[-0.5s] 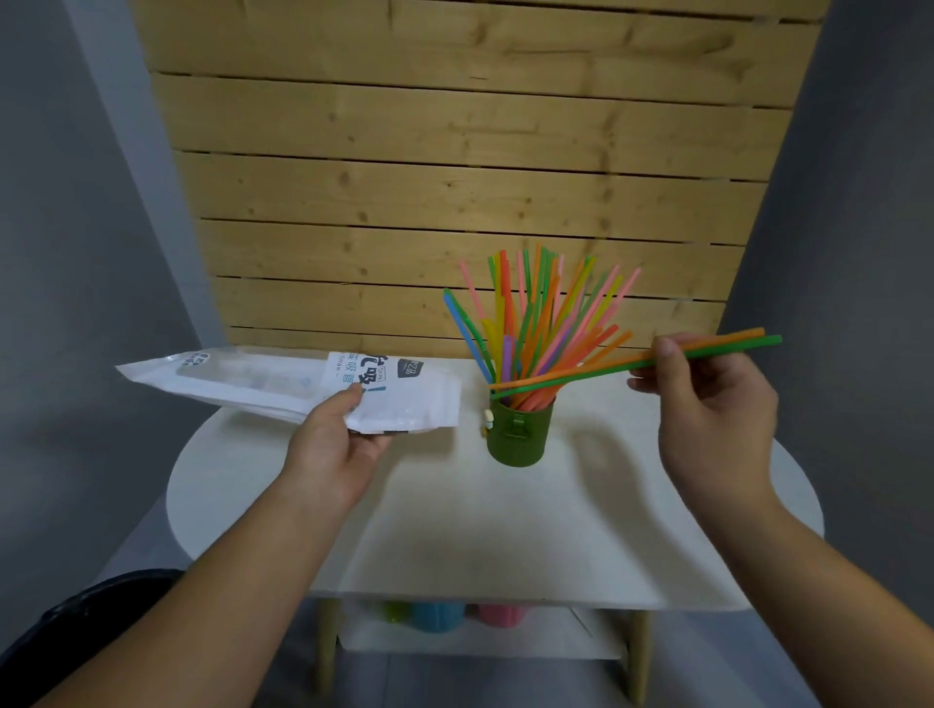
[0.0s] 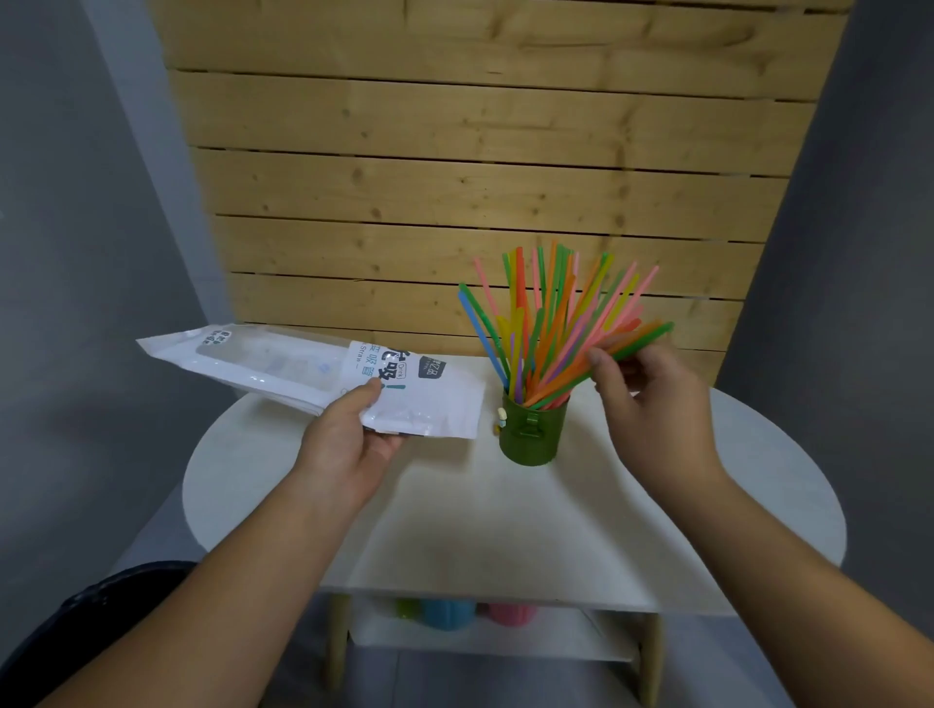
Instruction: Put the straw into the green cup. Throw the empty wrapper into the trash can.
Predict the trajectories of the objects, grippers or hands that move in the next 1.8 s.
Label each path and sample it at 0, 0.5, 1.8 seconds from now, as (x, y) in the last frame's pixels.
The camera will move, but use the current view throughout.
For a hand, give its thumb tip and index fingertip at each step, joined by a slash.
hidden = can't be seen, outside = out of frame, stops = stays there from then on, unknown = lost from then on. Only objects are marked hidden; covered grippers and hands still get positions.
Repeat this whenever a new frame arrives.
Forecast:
white plastic straw wrapper: (324, 378) (330, 380) outside
pair of orange and green straws: (598, 365) (581, 374) (581, 374)
left hand: (389, 384)/(395, 370) (387, 390)/(397, 373) outside
right hand: (592, 352)/(591, 358) (545, 421)/(593, 429) (244, 599)/(239, 645)

